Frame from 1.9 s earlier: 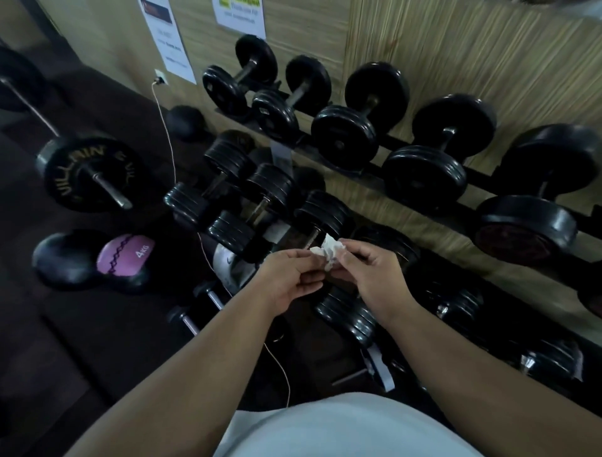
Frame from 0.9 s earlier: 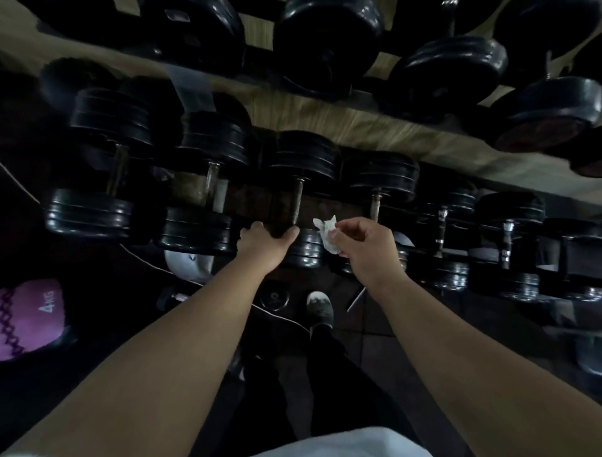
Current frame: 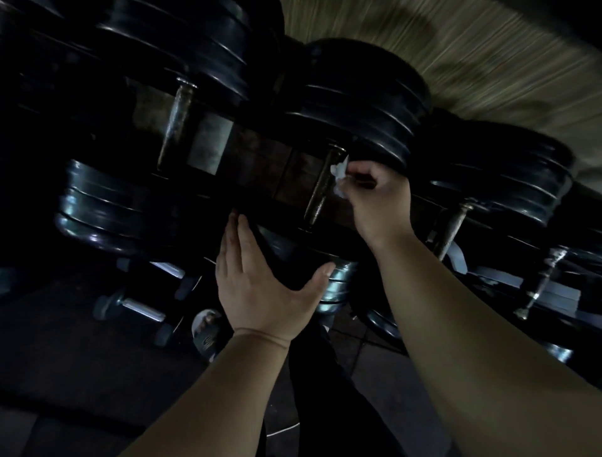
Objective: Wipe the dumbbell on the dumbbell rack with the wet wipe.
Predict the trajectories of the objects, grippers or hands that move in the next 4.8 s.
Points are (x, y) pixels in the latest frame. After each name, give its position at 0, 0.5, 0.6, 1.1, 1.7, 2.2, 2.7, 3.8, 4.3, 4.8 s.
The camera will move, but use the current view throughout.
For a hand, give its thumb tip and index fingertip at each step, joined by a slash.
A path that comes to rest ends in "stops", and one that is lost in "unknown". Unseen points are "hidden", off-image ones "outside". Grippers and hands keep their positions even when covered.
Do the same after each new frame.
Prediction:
crumpled white wet wipe: (340, 173) (331, 193) (330, 192) (324, 198) (331, 186) (321, 196) (325, 188) (325, 187) (331, 173) (317, 200)
left hand: (326, 255)/(238, 218) (325, 254)/(237, 218) (325, 253)/(238, 219) (323, 255)/(237, 219) (322, 255)/(237, 219) (320, 254)/(237, 221) (318, 253)/(237, 221) stops
right hand: (342, 176)/(344, 166) (331, 194)/(333, 189) (332, 195)/(330, 186) (320, 194)/(322, 192) (332, 188)/(336, 177) (325, 199)/(324, 196) (331, 195)/(324, 194) (327, 189)/(328, 186) (336, 179)/(331, 171) (323, 206)/(317, 202)

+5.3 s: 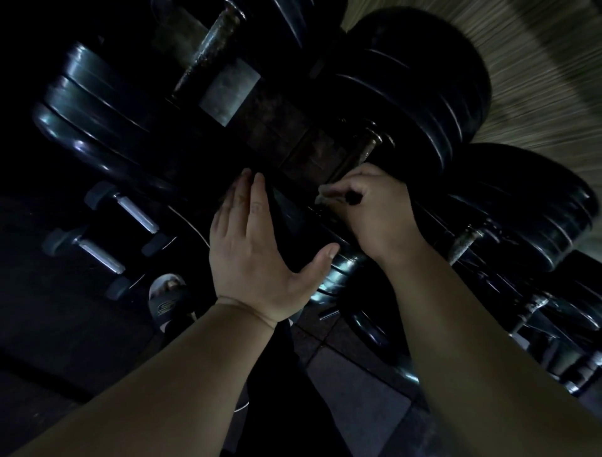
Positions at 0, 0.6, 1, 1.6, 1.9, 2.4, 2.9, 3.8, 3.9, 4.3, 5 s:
crumpled white wet wipe: (321, 196) (352, 186) (350, 173) (349, 156) (355, 157) (348, 168) (353, 159) (331, 189) (351, 163) (331, 193) hidden
left hand: (329, 234)/(251, 177) (336, 236)/(261, 171) (342, 158)/(349, 156) (346, 154)/(348, 144) (351, 155)/(357, 149) (344, 161)/(346, 150) (349, 149)/(352, 133) (330, 179)/(335, 168) (350, 153)/(354, 144) (327, 183)/(336, 177) unknown
right hand: (322, 196)/(322, 193) (353, 176)/(359, 168) (355, 173)/(366, 170) (320, 228)/(357, 225) (304, 231)/(338, 231) (307, 228)/(332, 230) (306, 228)/(335, 229) (306, 228)/(333, 229) (308, 228)/(332, 230) (301, 230)/(328, 229) unknown

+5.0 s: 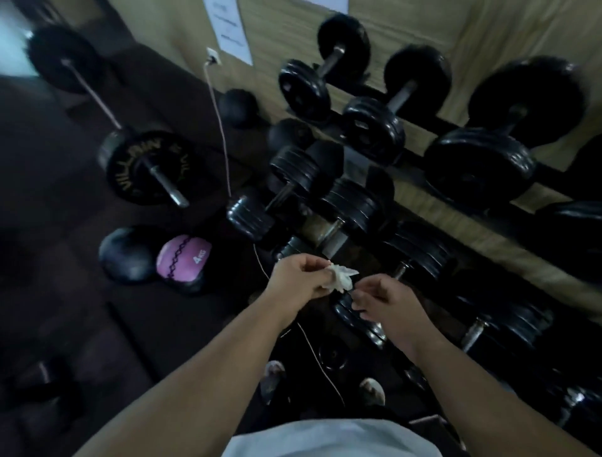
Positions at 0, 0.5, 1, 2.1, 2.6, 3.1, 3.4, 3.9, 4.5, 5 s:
crumpled white wet wipe: (341, 277) (280, 266) (199, 272) (313, 250) (334, 242) (329, 225) (330, 229) stops
left hand: (334, 276)/(329, 270) (276, 274)/(274, 267) (199, 278)/(206, 272) (307, 234)/(291, 228) (311, 237)/(295, 226) stops
right hand: (355, 294)/(355, 290) (287, 272)/(287, 267) (190, 279)/(201, 274) (315, 255)/(321, 251) (341, 243)/(341, 239) (333, 222)/(339, 222) (332, 230)/(333, 227) stops

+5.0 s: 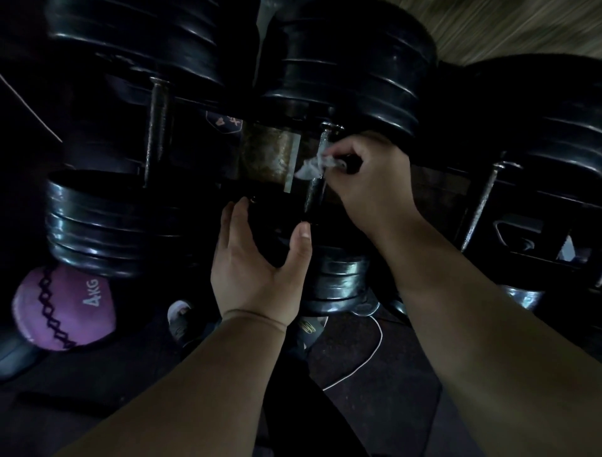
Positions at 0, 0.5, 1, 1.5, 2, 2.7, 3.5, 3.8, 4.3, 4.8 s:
crumpled white wet wipe: (317, 168) (317, 184) (316, 208) (316, 208) (319, 195) (321, 198) (296, 200) (314, 168) (309, 189) (311, 188)
left hand: (302, 222)/(245, 194) (302, 224)/(243, 193) (301, 223)/(244, 194) (301, 223)/(244, 194) (300, 221)/(244, 195) (301, 224)/(255, 195) (296, 190)/(293, 186) (313, 160)/(309, 147) (305, 191)/(310, 179) (301, 189)/(311, 177)
right hand: (330, 163)/(324, 155) (325, 188)/(325, 176) (324, 203)/(320, 201) (326, 206)/(319, 201) (332, 193)/(325, 185) (328, 195)/(333, 190) (306, 230)/(315, 215) (281, 257)/(320, 233) stops

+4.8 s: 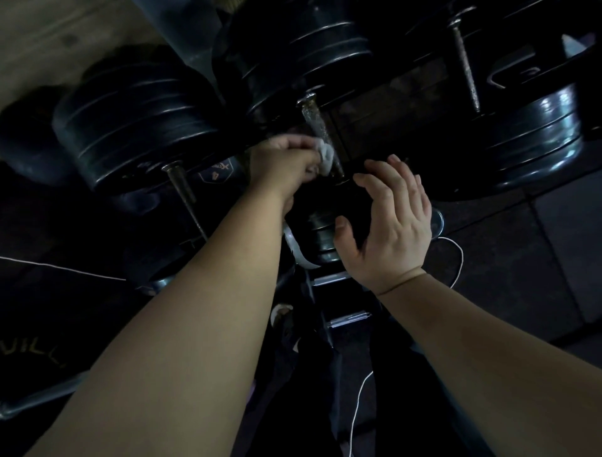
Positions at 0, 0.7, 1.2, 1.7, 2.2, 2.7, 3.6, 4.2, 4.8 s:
crumpled white wet wipe: (324, 156) (319, 145) (339, 171) (334, 167) (219, 192) (177, 199) (194, 221) (188, 212) (178, 196)
left hand: (317, 164)/(318, 148) (317, 151)/(316, 141) (330, 175)/(332, 168) (327, 164)/(330, 160) (213, 189)/(207, 183) (174, 195)/(166, 194) (191, 222)/(187, 215) (188, 217)/(179, 209) (176, 195)/(167, 186)
right hand: (342, 213)/(362, 174) (343, 213)/(362, 174) (342, 213)/(362, 174) (342, 215)/(361, 174) (301, 230)/(303, 194) (215, 286)/(236, 245) stops

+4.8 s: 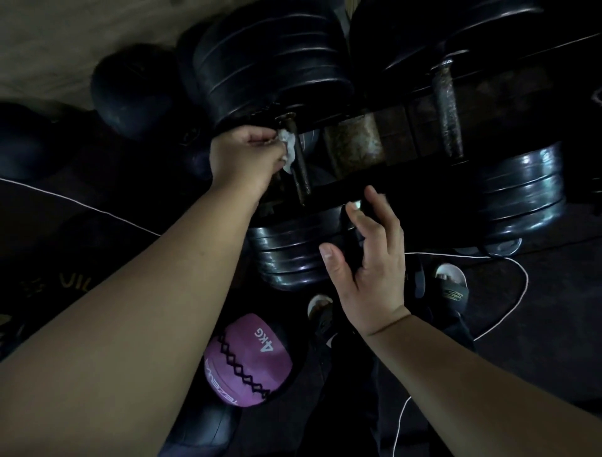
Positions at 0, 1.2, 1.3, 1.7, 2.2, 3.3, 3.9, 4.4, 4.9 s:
crumpled white wet wipe: (286, 149) (292, 160) (291, 160) (314, 169) (313, 156) (306, 168) (297, 162) (318, 166) (309, 177)
left hand: (284, 148)/(279, 137) (286, 157)/(294, 152) (285, 157)/(292, 152) (318, 163)/(310, 173) (313, 153)/(310, 155) (303, 166)/(308, 162) (285, 156)/(285, 151) (280, 194)/(255, 199) (272, 209)/(237, 211)
right hand: (326, 243)/(349, 207) (325, 239)/(349, 207) (325, 240)/(349, 206) (324, 242)/(349, 208) (325, 240)/(349, 206) (325, 241)/(348, 208) (330, 198)/(342, 151) (331, 154)/(317, 157) (305, 166)/(305, 168)

